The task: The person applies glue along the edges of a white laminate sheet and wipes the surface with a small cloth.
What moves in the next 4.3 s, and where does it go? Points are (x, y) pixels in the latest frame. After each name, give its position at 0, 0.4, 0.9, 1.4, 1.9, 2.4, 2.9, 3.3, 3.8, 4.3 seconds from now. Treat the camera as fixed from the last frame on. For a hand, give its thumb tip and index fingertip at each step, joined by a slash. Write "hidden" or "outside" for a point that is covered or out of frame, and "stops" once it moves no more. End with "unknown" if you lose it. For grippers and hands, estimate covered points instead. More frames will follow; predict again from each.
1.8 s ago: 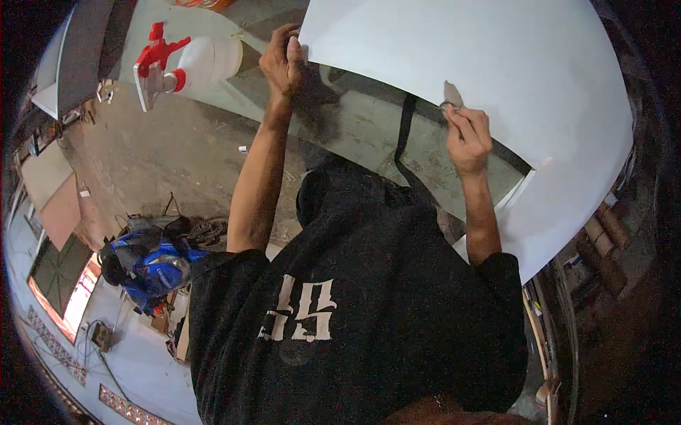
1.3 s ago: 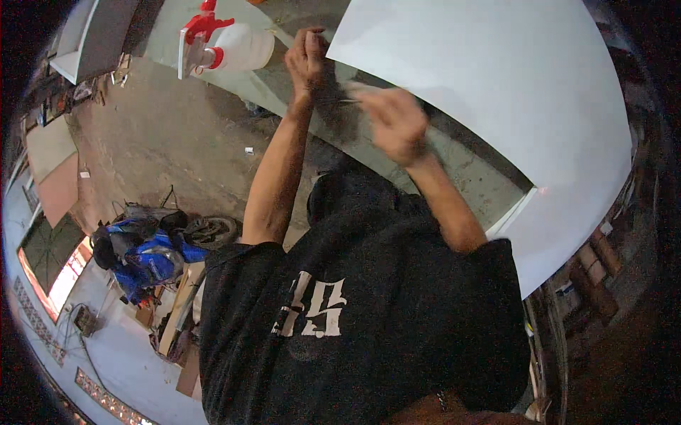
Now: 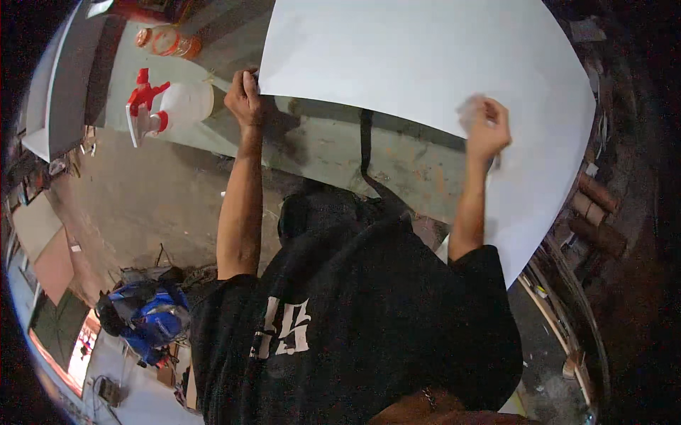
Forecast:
small grey folded cloth or sandpaper piece: (469, 108) (482, 103) (447, 76) (267, 107) (431, 68) (476, 78) (450, 79) (474, 61) (389, 97) (284, 132)
right hand: (461, 98)/(468, 95) (470, 102)/(472, 94) (458, 77)/(461, 73) (288, 107)/(282, 102) (443, 68)/(445, 68) (468, 72)/(470, 71) (465, 74)/(464, 74) (481, 57)/(483, 60) (404, 87)/(405, 88) (304, 130)/(304, 132)

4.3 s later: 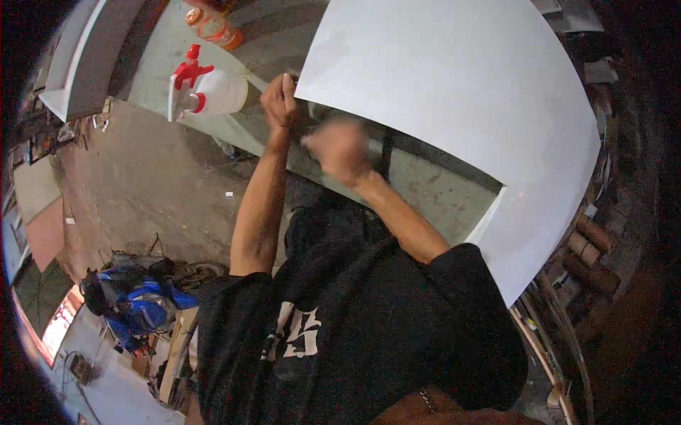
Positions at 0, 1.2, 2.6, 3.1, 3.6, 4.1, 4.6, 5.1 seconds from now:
small grey folded cloth or sandpaper piece: (309, 140) (442, 135) (303, 96) (299, 81) (364, 9) outside outside outside
left hand: (288, 76)/(293, 82) (321, 110)/(312, 84) (321, 113)/(305, 85) (322, 117)/(305, 90) (321, 123)/(309, 97) (324, 126)/(318, 108) (321, 134)/(316, 119) (320, 136)/(317, 120)
right hand: (328, 141)/(328, 143) (440, 142)/(445, 136) (317, 98)/(311, 92) (316, 80)/(312, 76) (371, 13)/(365, 14) outside outside outside

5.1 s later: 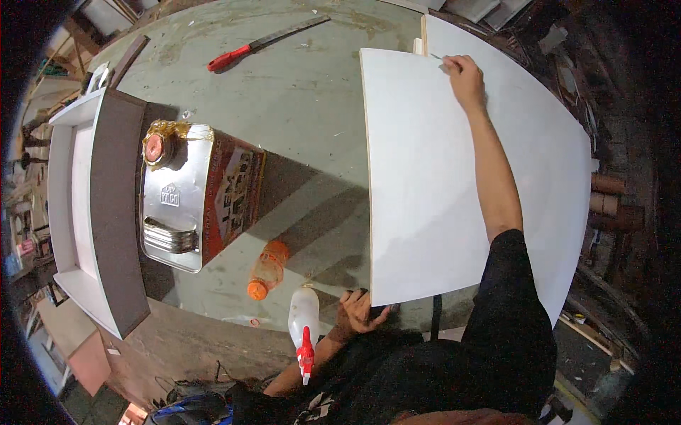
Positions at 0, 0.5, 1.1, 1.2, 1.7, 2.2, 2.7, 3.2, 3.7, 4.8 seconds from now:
small grey folded cloth or sandpaper piece: (441, 63) (428, 58) (421, 57) (411, 46) (418, 59) (401, 55) (417, 55) (409, 54) (382, 46) (416, 59)
left hand: (386, 306)/(379, 294) (385, 306)/(370, 286) (378, 300)/(350, 282) stops
right hand: (440, 61)/(440, 59) (425, 56)/(426, 53) (417, 52)/(424, 51) (408, 46)/(414, 45) (423, 51)/(421, 46) (408, 50)/(412, 49) (414, 52)/(420, 52) (409, 50)/(415, 51) (393, 47)/(400, 46) (414, 57)/(413, 54)

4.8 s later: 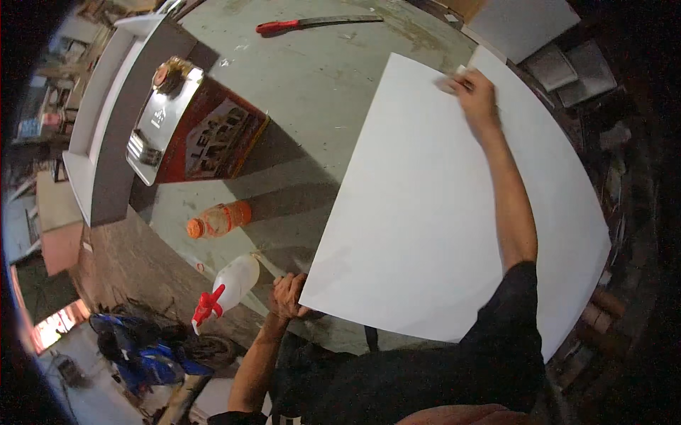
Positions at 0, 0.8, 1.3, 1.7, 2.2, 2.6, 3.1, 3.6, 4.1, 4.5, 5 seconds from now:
small grey folded cloth or sandpaper piece: (446, 84) (487, 107) (548, 212) (504, 222) (573, 223) (579, 198) (542, 157) (563, 162) (559, 158) (549, 147) (491, 104)
left hand: (313, 306)/(300, 276) (310, 298)/(294, 265) (306, 289)/(290, 261) (291, 282)/(273, 254) (269, 286)/(258, 262) (266, 283)/(256, 262) (269, 288)/(259, 265) (280, 286)/(267, 260) (285, 292)/(269, 265) stops
right hand: (444, 80)/(445, 78) (501, 111)/(500, 109) (548, 216)/(549, 211) (520, 231)/(520, 228) (568, 228)/(568, 224) (575, 201)/(574, 196) (555, 166)/(557, 163) (562, 158)/(563, 157) (558, 158)/(559, 158) (552, 148)/(553, 146) (489, 105)/(487, 106)

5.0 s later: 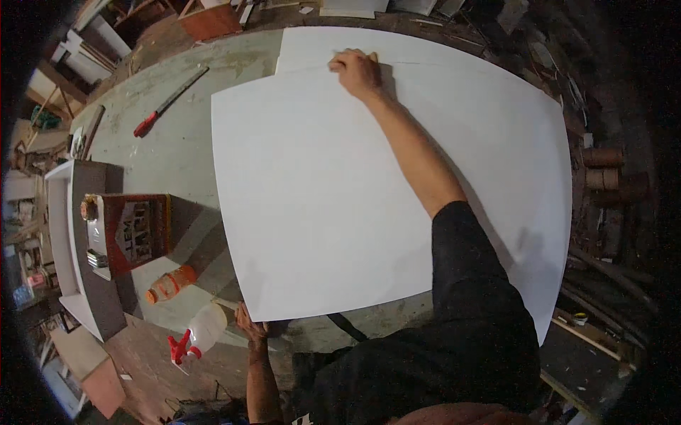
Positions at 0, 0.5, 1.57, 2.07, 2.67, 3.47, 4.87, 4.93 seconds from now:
small grey folded cloth or sandpaper piece: (335, 63) (407, 63) (535, 179) (493, 216) (491, 243) (376, 280) (398, 291) (382, 292)
left hand: (265, 316)/(245, 301) (260, 315)/(236, 299) (259, 297)/(238, 284) (255, 297)/(231, 283) (260, 296)/(240, 282) (267, 301)/(257, 291) (257, 308)/(254, 297) (257, 309)/(254, 297)
right hand: (333, 65)/(334, 67) (415, 65)/(412, 64) (531, 180)/(530, 177) (489, 227)/(489, 224) (490, 251)/(492, 248) (384, 283)/(387, 284) (393, 288)/(389, 294) (384, 290)/(380, 297)

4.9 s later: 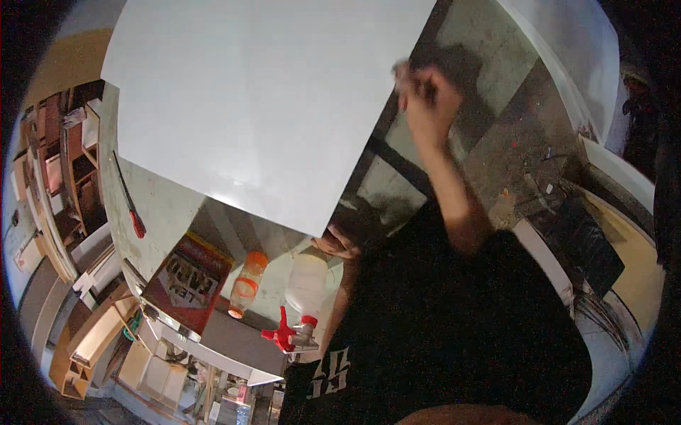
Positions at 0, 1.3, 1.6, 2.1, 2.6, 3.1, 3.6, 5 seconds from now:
small grey folded cloth or sandpaper piece: (401, 74) outside outside outside (499, 19) (546, 78) (576, 70) outside
left hand: (334, 221)/(326, 214) (337, 216)/(327, 208) (339, 214)/(327, 206) (340, 220)/(328, 211) (337, 203)/(324, 194) (341, 206)/(335, 200) (468, 110)/(460, 105) (473, 45)/(454, 48)
right hand: (399, 70)/(406, 81) outside outside outside outside (556, 84)/(553, 84) (578, 69)/(578, 65) outside

